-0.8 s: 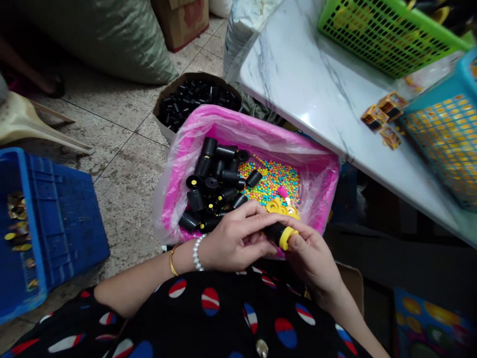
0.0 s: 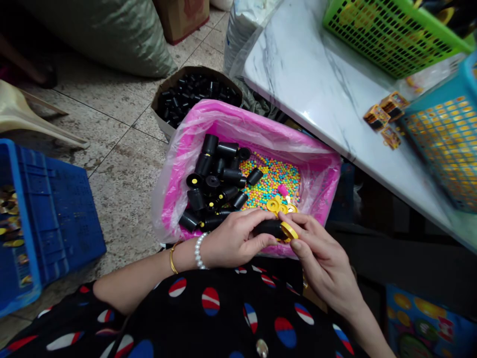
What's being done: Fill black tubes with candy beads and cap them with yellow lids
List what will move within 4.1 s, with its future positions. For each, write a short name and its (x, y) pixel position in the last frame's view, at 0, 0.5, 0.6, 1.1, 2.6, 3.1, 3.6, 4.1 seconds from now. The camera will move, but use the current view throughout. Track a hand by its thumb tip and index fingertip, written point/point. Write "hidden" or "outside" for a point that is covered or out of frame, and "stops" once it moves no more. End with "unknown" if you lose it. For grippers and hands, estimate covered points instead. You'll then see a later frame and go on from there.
black plastic tube: (270, 230) (272, 233) (271, 234) (256, 221) (260, 214) (262, 238) (323, 129) (364, 57)
yellow flip lid: (288, 232) (286, 235) (285, 236) (266, 225) (277, 210) (280, 237) (340, 121) (380, 45)
left hand: (277, 240)/(281, 222) (280, 244)/(286, 228) (280, 244)/(285, 229) (279, 236)/(269, 224) (269, 215)/(273, 205) (280, 243)/(290, 220) unknown
right hand: (292, 244)/(282, 218) (281, 248)/(284, 226) (279, 249)/(284, 228) (263, 239)/(270, 218) (286, 205)/(263, 217) (284, 225)/(260, 228) unknown

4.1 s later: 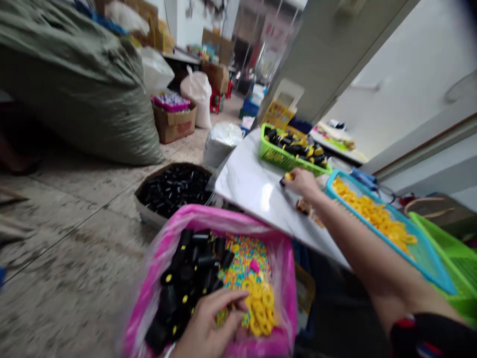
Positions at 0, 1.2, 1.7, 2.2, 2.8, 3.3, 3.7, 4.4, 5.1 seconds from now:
black plastic tube: hidden (238, 304) (249, 305) (256, 309) (243, 308) (244, 313) (243, 316) (239, 323) (243, 331)
yellow flip lid: hidden hidden hidden hidden hidden (260, 302) (261, 302) (251, 324) (248, 343)
left hand: (238, 314)/(247, 303) (231, 306)/(228, 283) (237, 315)/(235, 292) (248, 332)/(249, 303) (247, 329)/(249, 300) (246, 327)/(251, 301) (245, 330)/(251, 303) (250, 339)/(259, 309) (249, 356)/(260, 315)
right hand: (285, 180)/(289, 177) (241, 306)/(229, 290) (248, 318)/(243, 297) (259, 330)/(256, 301) (248, 319)/(246, 310) (264, 289)/(257, 282) (266, 304)/(267, 289) (254, 320)/(255, 300) (251, 348)/(245, 309)

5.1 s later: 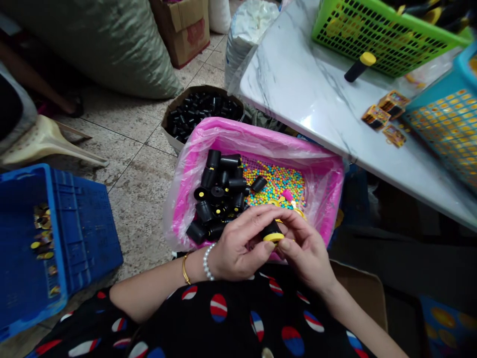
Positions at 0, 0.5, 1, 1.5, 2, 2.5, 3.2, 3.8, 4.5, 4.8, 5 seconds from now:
black plastic tube: (270, 229) (260, 226) (265, 234) (263, 236) (261, 235) (316, 143) (341, 106) (360, 80) stops
yellow flip lid: (274, 238) (272, 226) (276, 235) (273, 233) (275, 235) (331, 138) (355, 97) (373, 68) stops
black plastic tube: (259, 185) (259, 185) (259, 185) (259, 185) (259, 185) (259, 185) (259, 185) (259, 185) (260, 209) (260, 218) (260, 224)
left hand: (274, 246)/(290, 218) (279, 245)/(282, 218) (282, 247)/(292, 226) (279, 244)/(284, 228) (276, 247)/(286, 228) (261, 230)/(263, 196) (258, 221)/(274, 222) (254, 216)/(265, 211) (253, 208)/(255, 197) (251, 209)/(254, 195) (249, 215)/(256, 203)
right hand: (276, 241)/(270, 214) (294, 223)/(272, 222) (273, 222)/(260, 222) (271, 224)/(257, 234) (275, 228)/(265, 233) (331, 131)/(322, 141) unknown

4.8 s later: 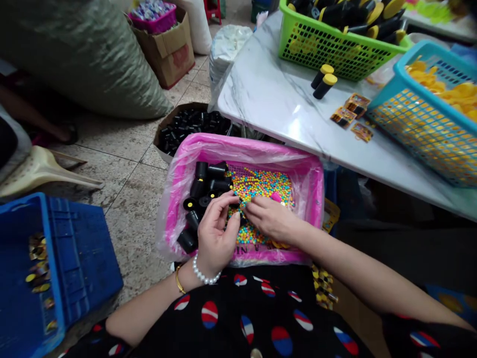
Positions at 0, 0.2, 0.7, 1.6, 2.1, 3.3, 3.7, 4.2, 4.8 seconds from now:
black plastic tube: (251, 222) (252, 228) (256, 226) (261, 227) (258, 224) (253, 237) (257, 250) (256, 247) (259, 235)
yellow flip lid: hidden hidden hidden (282, 216) (277, 213) (262, 237) (266, 253) (270, 254) (272, 236)
left hand: (238, 214)/(240, 201) (237, 220)/(241, 208) (262, 237)/(264, 219) (265, 237)/(269, 220) (262, 235)/(266, 214) (266, 242)/(273, 227) (275, 266)/(280, 240) (270, 264)/(278, 231) (269, 242)/(272, 224)
right hand: (250, 219)/(246, 219) (258, 230)/(247, 228) (267, 231)/(265, 212) (280, 217)/(278, 215) (283, 215)/(279, 201) (265, 234)/(259, 221) (268, 259)/(253, 236) (266, 248)/(258, 241) (269, 223)/(259, 223)

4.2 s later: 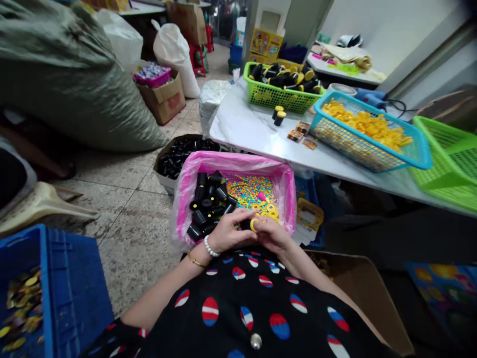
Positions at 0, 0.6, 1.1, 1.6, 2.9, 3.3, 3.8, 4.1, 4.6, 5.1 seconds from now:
black plastic tube: (245, 225) (246, 218) (248, 220) (249, 217) (267, 147) (273, 130) stops
yellow flip lid: (254, 225) (254, 215) (255, 216) (252, 209) (273, 142) (278, 125) (278, 122) stops
black plastic tube: hidden hidden hidden hidden hidden (237, 216) (237, 216) (234, 216) (241, 206) (250, 211)
left hand: (258, 239)/(261, 214) (256, 225)/(258, 214) (259, 224)/(260, 211) (255, 218)/(259, 209) (246, 213)/(232, 188) (238, 205)/(236, 197) (240, 207)/(240, 201) (242, 212)/(242, 204) (239, 212)/(243, 204) (230, 214)/(238, 202)
right hand: (253, 226)/(248, 225) (254, 211)/(248, 214) (253, 210)/(249, 214) (264, 213)/(255, 216) (270, 149)/(272, 148) (274, 128)/(279, 127) (275, 124)/(282, 118) (265, 161)/(266, 161) (249, 209)/(243, 202) (252, 220)/(250, 211)

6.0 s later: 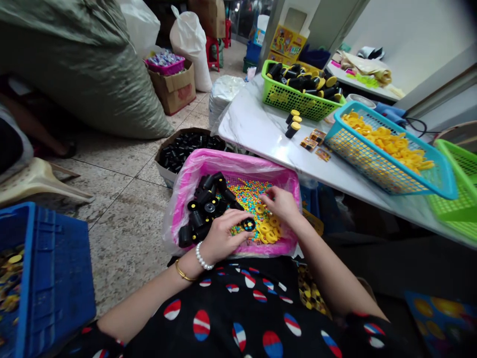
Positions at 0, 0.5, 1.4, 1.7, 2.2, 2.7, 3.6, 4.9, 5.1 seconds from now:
black plastic tube: (247, 225) (240, 216) (235, 211) (240, 218) (241, 224) (243, 228) (238, 229) (252, 229) (248, 223)
yellow flip lid: hidden hidden hidden (256, 221) (249, 223) (252, 227) (245, 226) (256, 239) (253, 231)
left hand: (254, 234)/(256, 219) (248, 223)/(247, 211) (244, 220)/(244, 207) (248, 226)/(249, 210) (250, 230)/(254, 217) (250, 234)/(256, 220) (252, 233)/(253, 215) (260, 252)/(253, 229) (257, 241)/(250, 228)
right hand: (261, 199)/(263, 199) (263, 210)/(262, 207) (255, 217)/(253, 215) (256, 218)/(254, 220) (253, 223)/(255, 219) (253, 221)/(255, 223) (245, 221)/(244, 231) (268, 235)/(251, 219) (271, 229)/(252, 217)

